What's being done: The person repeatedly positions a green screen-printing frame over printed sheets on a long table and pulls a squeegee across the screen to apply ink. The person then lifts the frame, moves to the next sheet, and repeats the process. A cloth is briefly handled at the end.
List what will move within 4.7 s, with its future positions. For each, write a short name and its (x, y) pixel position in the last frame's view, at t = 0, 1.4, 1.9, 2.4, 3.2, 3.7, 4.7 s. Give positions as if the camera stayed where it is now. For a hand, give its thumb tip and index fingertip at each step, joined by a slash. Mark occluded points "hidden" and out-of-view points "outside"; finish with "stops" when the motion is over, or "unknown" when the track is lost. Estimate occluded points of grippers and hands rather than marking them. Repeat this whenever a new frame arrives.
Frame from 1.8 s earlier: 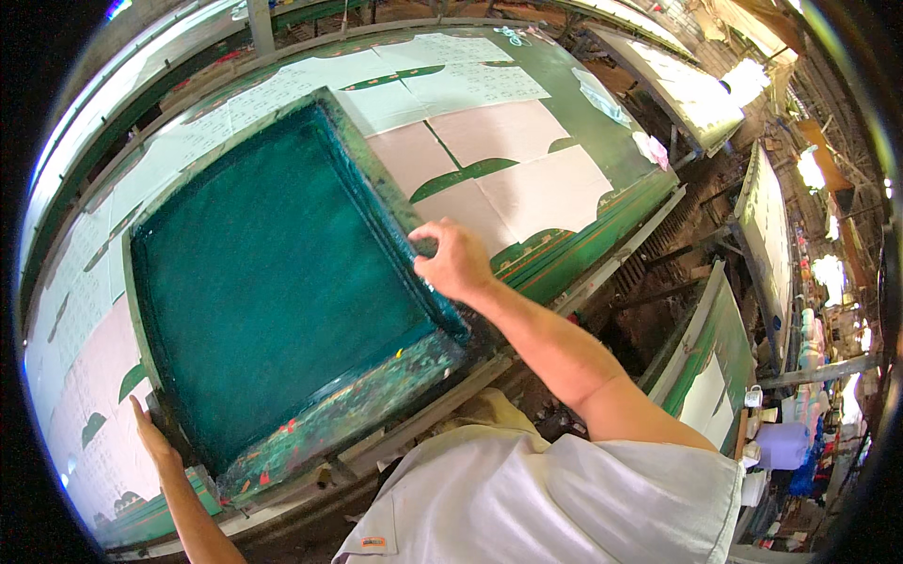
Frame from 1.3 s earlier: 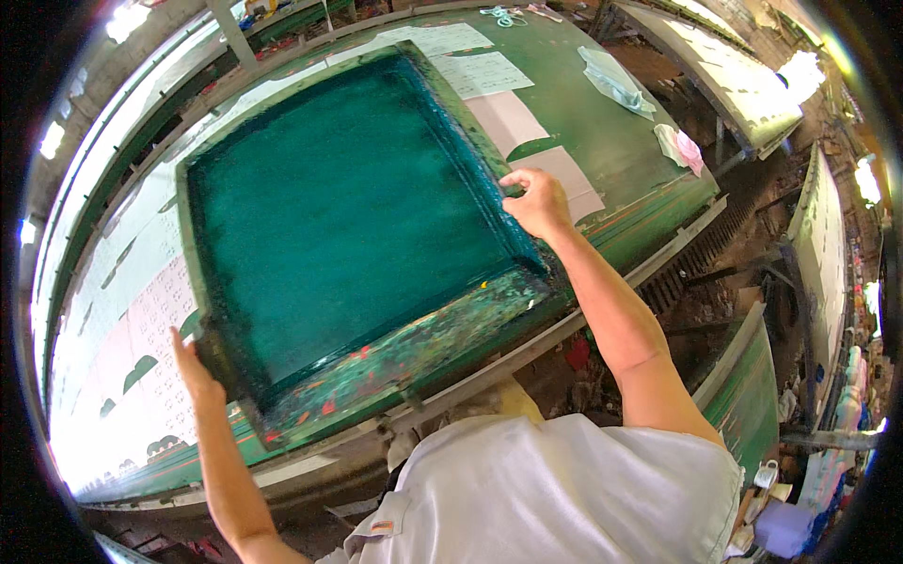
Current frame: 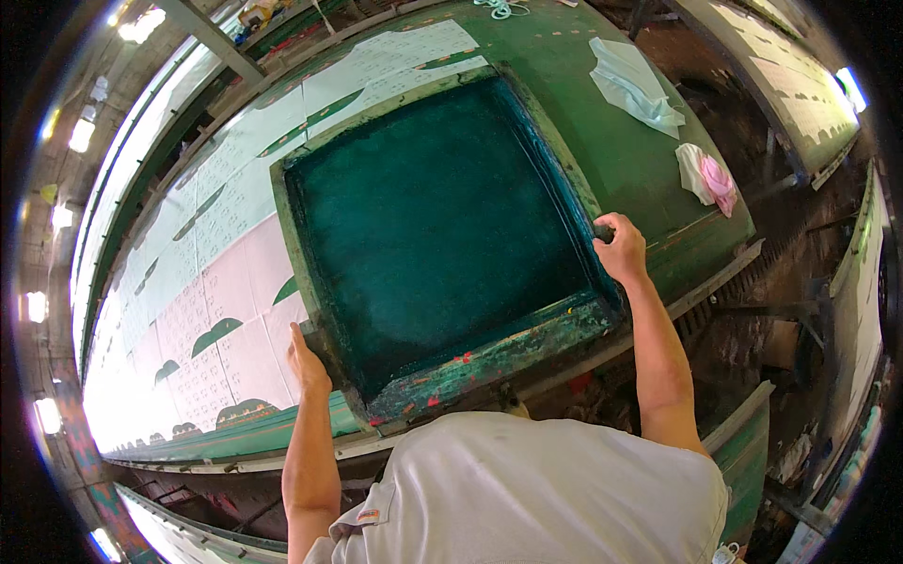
green screen-printing frame: (440, 240) (416, 255) (424, 245) (423, 238) (417, 253) (420, 264) (436, 252)
paint-stained squeegee: (491, 360) (487, 345) (429, 213) (395, 138) (420, 215) (476, 346) (475, 361)
left hand: (292, 323)/(317, 327) (318, 309)/(333, 313) (316, 320)/(328, 328) (313, 331)/(325, 341) (302, 322)/(319, 336) (298, 313)/(317, 317) (285, 315)/(298, 335)
right hand: (596, 239)/(600, 221) (503, 351)/(468, 340) (434, 209)/(408, 205) (401, 132)/(380, 132) (423, 213)/(407, 213) (480, 353)/(457, 343) (600, 279)/(596, 292)

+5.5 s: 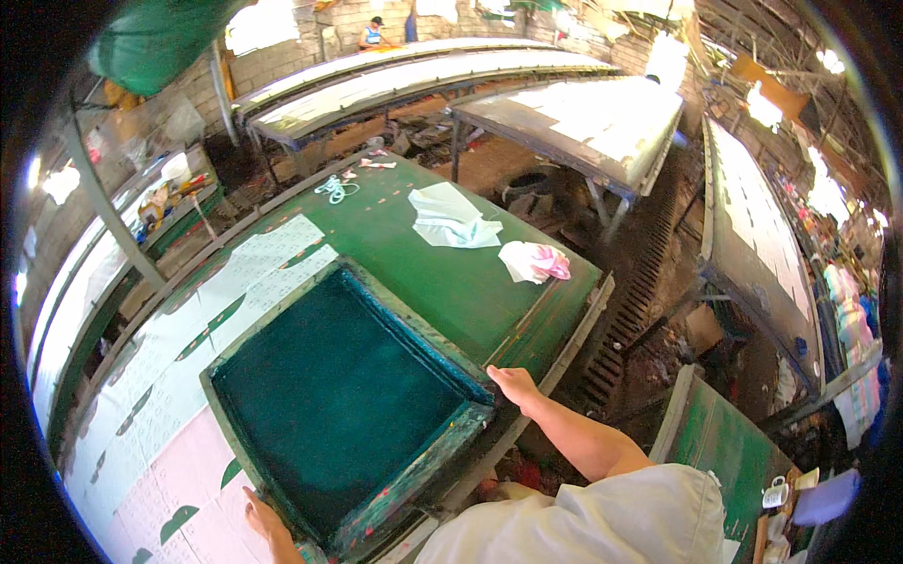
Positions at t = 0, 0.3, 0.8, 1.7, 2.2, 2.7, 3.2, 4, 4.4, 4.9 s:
green screen-printing frame: (346, 409) (344, 392) (320, 408) (253, 557) outside outside outside (405, 237) (469, 160) (527, 130)
left hand: (242, 486)/(261, 499) (242, 487)/(265, 500) (205, 510)/(241, 507) unknown
right hand: (488, 368)/(493, 383) (501, 331)/(487, 351) (493, 310)/(487, 337) (332, 271)/(322, 300) (175, 359)/(177, 366) (139, 472)/(151, 489) (166, 403)/(160, 421) (547, 181)/(530, 187) (618, 167)/(602, 169) (679, 189)/(661, 186)

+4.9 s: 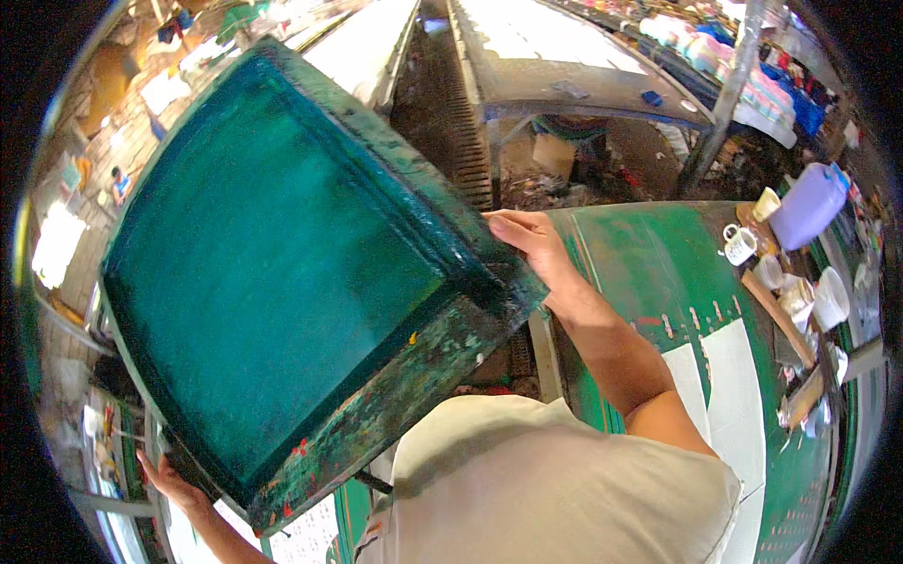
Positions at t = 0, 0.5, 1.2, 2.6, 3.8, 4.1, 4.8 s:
green screen-printing frame: (289, 282) (318, 277) (299, 308) (238, 357) (261, 300) (258, 299) (327, 176)
left hand: (140, 452)/(160, 434) (158, 412)/(189, 403) (141, 474)/(151, 469) (197, 554)/(219, 538) (180, 484)/(208, 472) (203, 505)/(225, 485) (227, 282)/(256, 290)
right hand: (491, 220)/(470, 221) (567, 211)/(546, 216) (422, 207)/(417, 219) (327, 252)/(323, 260) (351, 214)/(348, 221) (341, 200)/(336, 210) (389, 133)/(385, 142)

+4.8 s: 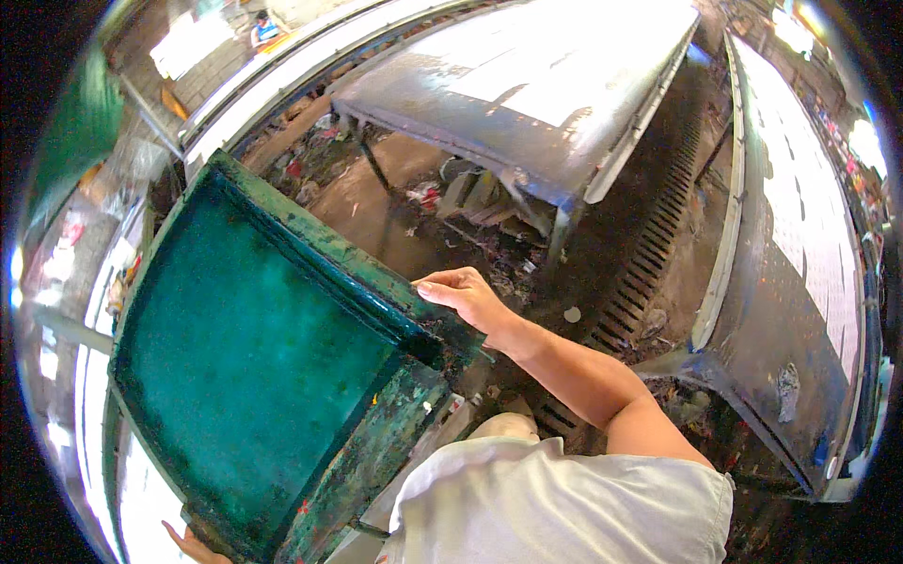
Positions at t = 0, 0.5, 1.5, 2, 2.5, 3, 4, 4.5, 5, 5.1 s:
green screen-printing frame: (268, 367) (398, 236) (599, 116) (733, 203) (752, 325) (750, 418) outside outside outside outside
left hand: (160, 508)/(188, 492) (186, 395)/(221, 386) (377, 68)/(389, 85) (583, 51)/(594, 72) (717, 64)/(723, 84) (806, 149)/(808, 161) (874, 374)/(843, 386) (875, 361)/(871, 336) (797, 427)/(786, 423) (794, 450)/(786, 443)
right hand: (417, 291)/(409, 294) (591, 221)/(573, 219) (708, 197)/(700, 193) (755, 355)/(751, 347) (635, 496)/(647, 482) (583, 544)/(600, 534) outside outside outside outside

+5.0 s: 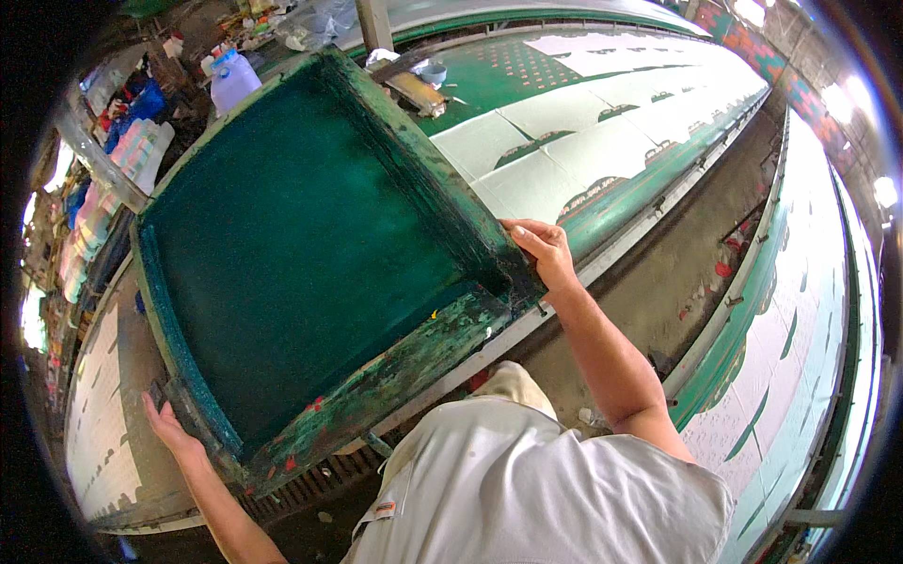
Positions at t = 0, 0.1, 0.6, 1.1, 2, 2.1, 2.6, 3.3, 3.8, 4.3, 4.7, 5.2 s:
green screen-printing frame: (317, 268) (322, 261) (408, 205) (459, 193) (470, 195) (468, 195) (474, 196) (478, 196) (501, 182) (487, 182) (489, 186) (496, 199)
paint-stained squeegee: (388, 378) (388, 378) (388, 378) (388, 378) (388, 378) (388, 378) (539, 249) (557, 246) stops
left hand: (144, 399)/(155, 385) (146, 389)/(157, 374) (235, 310)/(249, 313) (323, 283)/(342, 306) (359, 259)/(377, 286) (360, 260)/(378, 289) (371, 256)/(388, 283) (372, 260)/(387, 287) (381, 249)/(375, 275) (368, 243)/(373, 267) (363, 232)/(358, 268) (356, 252)/(342, 274)
right hand: (511, 229)/(498, 223) (509, 226)/(497, 221) (558, 193)/(547, 196) (600, 188)/(591, 189) (589, 223)/(583, 203) (578, 254)/(565, 237) (574, 268)/(554, 249) (607, 201)/(609, 177) (639, 167)/(632, 141) (619, 174)/(614, 151) (611, 178)/(606, 157) (600, 188)/(598, 166)

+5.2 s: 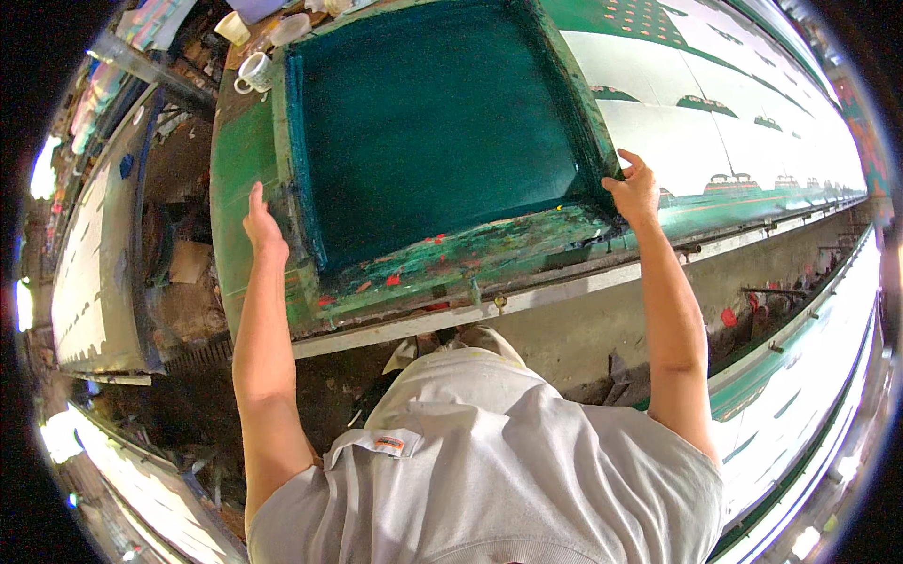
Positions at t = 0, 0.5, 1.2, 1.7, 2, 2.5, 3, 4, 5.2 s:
paint-stained squeegee: (466, 258) (466, 258) (459, 261) (445, 242) (451, 245) (448, 261) (429, 99) (419, 32) (476, 262)
left hand: (257, 182)/(257, 191) (268, 188)/(279, 193) (296, 174)/(297, 190) (299, 171)/(299, 174) (301, 171)/(302, 168) (300, 173)/(300, 167) (290, 191)/(287, 179) (286, 195)/(284, 182) (285, 178)/(282, 185)
right hand: (607, 183)/(621, 153) (613, 199)/(632, 169) (512, 286)/(493, 262) (487, 239)/(468, 226) (500, 239)/(485, 226) (501, 261)/(472, 239) (451, 101)/(426, 91) (433, 34)/(419, 26) (469, 288)/(466, 249)

